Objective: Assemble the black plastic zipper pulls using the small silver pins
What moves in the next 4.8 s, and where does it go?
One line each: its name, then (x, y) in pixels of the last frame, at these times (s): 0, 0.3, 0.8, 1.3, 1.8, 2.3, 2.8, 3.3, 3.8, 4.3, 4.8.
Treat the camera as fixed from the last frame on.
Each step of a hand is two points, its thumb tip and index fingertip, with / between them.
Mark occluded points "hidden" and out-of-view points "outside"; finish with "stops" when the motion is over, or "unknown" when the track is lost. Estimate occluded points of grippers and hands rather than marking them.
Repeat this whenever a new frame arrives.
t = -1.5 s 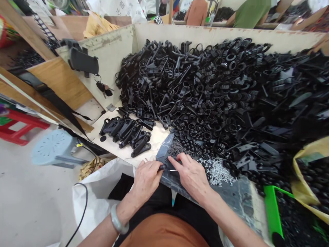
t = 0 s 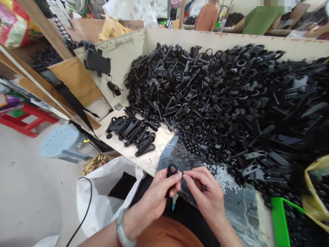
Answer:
black ring-ended zipper pull: (170, 178) (172, 179) (177, 187) (182, 189) (181, 186) (182, 185) (178, 179) stops
thin metal pick tool: (202, 186) (201, 188) (204, 192) (205, 196) (203, 200) (201, 204) hidden hidden hidden hidden hidden
small silver pin: (182, 174) (184, 176) (189, 181) (188, 184) (185, 184) hidden hidden hidden hidden hidden hidden
left hand: (186, 173)/(178, 178) (187, 175)/(182, 180) (191, 182)/(182, 185) (187, 206)/(190, 188) (182, 204)/(185, 191) (185, 188)/(186, 190) (186, 180)/(186, 183) (186, 179)/(185, 184) (185, 180)/(183, 183) (184, 180)/(182, 183) (182, 184)/(183, 179)
right hand: (187, 175)/(183, 175) (189, 179)/(184, 178) (193, 185)/(190, 182) (192, 187)/(190, 184) (190, 187)/(187, 186) (189, 189)/(184, 189) (201, 194)/(186, 182) (195, 191)/(183, 184) (196, 191)/(183, 184) (194, 190)/(181, 185) (186, 198)/(184, 196)

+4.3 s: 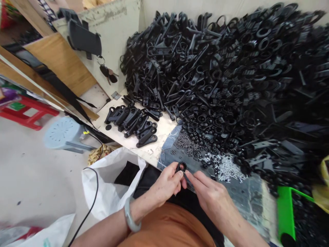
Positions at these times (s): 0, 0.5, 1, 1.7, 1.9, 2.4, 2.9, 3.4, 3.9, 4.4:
black ring-ended zipper pull: (179, 171) (181, 170) (179, 158) (181, 160) (173, 158) (179, 160) (181, 161) (185, 169) (144, 125) hidden
thin metal pick tool: hidden hidden (282, 155) (203, 173) (208, 182) (202, 184) (203, 182) (206, 159) (207, 141) (209, 127)
flat black plastic lever piece: hidden hidden (277, 153) (193, 175) (187, 165) (189, 170) (184, 173) (183, 177) hidden hidden
left hand: (187, 170)/(185, 173) (185, 174)/(185, 168) (193, 155)/(185, 151) (197, 163)/(187, 151) (187, 158)/(178, 148) (190, 163)/(188, 156) (190, 162)/(191, 159) (186, 179)/(189, 176) (145, 129)/(147, 123) (161, 124)/(167, 118)
right hand: (198, 180)/(184, 175) (189, 187)/(187, 186) (278, 155)/(271, 150) (197, 178)/(194, 181) (189, 175)/(188, 164) (188, 177)/(184, 166) (187, 175)/(183, 166) (179, 171)/(176, 163) (194, 129)/(191, 129) (204, 129)/(202, 134)

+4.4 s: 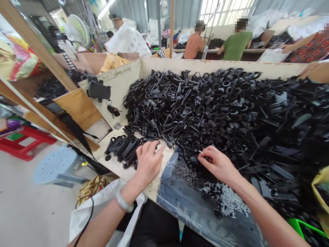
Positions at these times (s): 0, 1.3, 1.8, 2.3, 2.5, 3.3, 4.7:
black ring-ended zipper pull: hidden (175, 208) (185, 213) (185, 218) (185, 223) (185, 218) (172, 201)
thin metal pick tool: (204, 155) (212, 166) hidden hidden hidden (208, 226) hidden
small black plastic insert: hidden (207, 166) (192, 203) (191, 211) (190, 215) hidden hidden
left hand: (160, 154)/(165, 147) (178, 195)/(183, 195) (190, 205)/(198, 207) (189, 210)/(198, 218) (189, 213)/(197, 224) (194, 218)/(199, 218) (179, 195)/(177, 195)
right hand: (200, 157)/(199, 162) (206, 171)/(205, 168) (199, 205)/(189, 196) (200, 213)/(186, 203) (201, 216)/(185, 208) (198, 220)/(188, 210) (192, 186)/(191, 187)

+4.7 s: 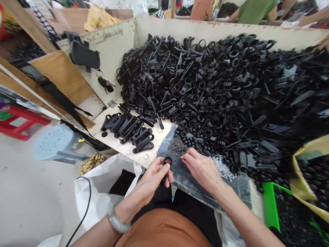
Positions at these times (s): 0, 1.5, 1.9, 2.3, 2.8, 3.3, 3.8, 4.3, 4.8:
black ring-ended zipper pull: (166, 169) (169, 162) (167, 166) (167, 169) (173, 178) (175, 180) (175, 174) (174, 171) (171, 169)
thin metal pick tool: hidden (202, 162) (195, 167) (194, 171) (201, 176) (198, 181) hidden hidden hidden
small silver pin: hidden (188, 160) (181, 167) (181, 170) (188, 171) (180, 174) (178, 174) hidden hidden
left hand: (173, 164)/(170, 165) (183, 160)/(181, 164) (182, 164)/(178, 167) (183, 167)/(177, 169) (190, 170)/(181, 176) (182, 189)/(180, 179) (176, 188)/(178, 179) (177, 176)/(177, 178) (175, 172)/(176, 174)
right hand: (185, 158)/(183, 159) (191, 161)/(187, 161) (183, 166)/(181, 167) (183, 171)/(181, 173) (190, 174)/(187, 173) (184, 177)/(181, 173) (182, 175)/(179, 174) (183, 179)/(174, 175) (185, 178)/(175, 168)

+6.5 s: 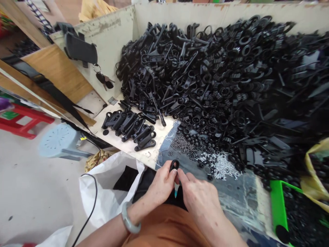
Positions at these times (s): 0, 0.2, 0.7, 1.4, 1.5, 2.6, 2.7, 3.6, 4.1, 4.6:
black ring-ended zipper pull: (173, 168) (173, 168) (159, 163) (172, 157) (177, 157) (167, 164) (171, 162) (174, 160) (170, 166) (120, 124)
thin metal pick tool: hidden hidden hidden (239, 136) (254, 133) (214, 172) (210, 179) hidden hidden (175, 126)
flat black plastic lever piece: hidden hidden hidden hidden (257, 151) (186, 169) (183, 167) (177, 170) (169, 175) hidden
left hand: (179, 169)/(178, 171) (179, 170)/(177, 169) (166, 158)/(167, 156) (178, 151)/(177, 149) (184, 152)/(181, 147) (176, 166)/(173, 154) (177, 167)/(174, 153) (181, 158)/(182, 156) (172, 176)/(177, 164) (134, 130)/(136, 127)
right hand: (190, 182)/(178, 172) (189, 182)/(179, 179) (225, 155)/(218, 154) (247, 136)/(244, 140) (250, 133)/(248, 136) (192, 173)/(190, 168) (190, 174)/(189, 165) (183, 173)/(179, 165) (167, 168)/(171, 174) (170, 128)/(169, 125)

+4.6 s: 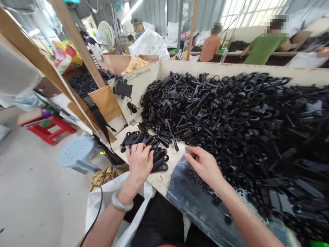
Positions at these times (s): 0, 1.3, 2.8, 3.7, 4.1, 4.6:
black ring-ended zipper pull: (175, 143) (176, 201) hidden (153, 195) (187, 197) (184, 200)
thin metal pick tool: (189, 152) (195, 188) (179, 150) (205, 196) (239, 190) (236, 193)
left hand: (151, 151)/(152, 148) (181, 189)/(186, 190) unknown
right hand: (184, 154)/(183, 150) (193, 192)/(196, 181) (181, 152)/(178, 151) (209, 189)/(203, 186) (236, 185)/(227, 182) (226, 184)/(222, 179)

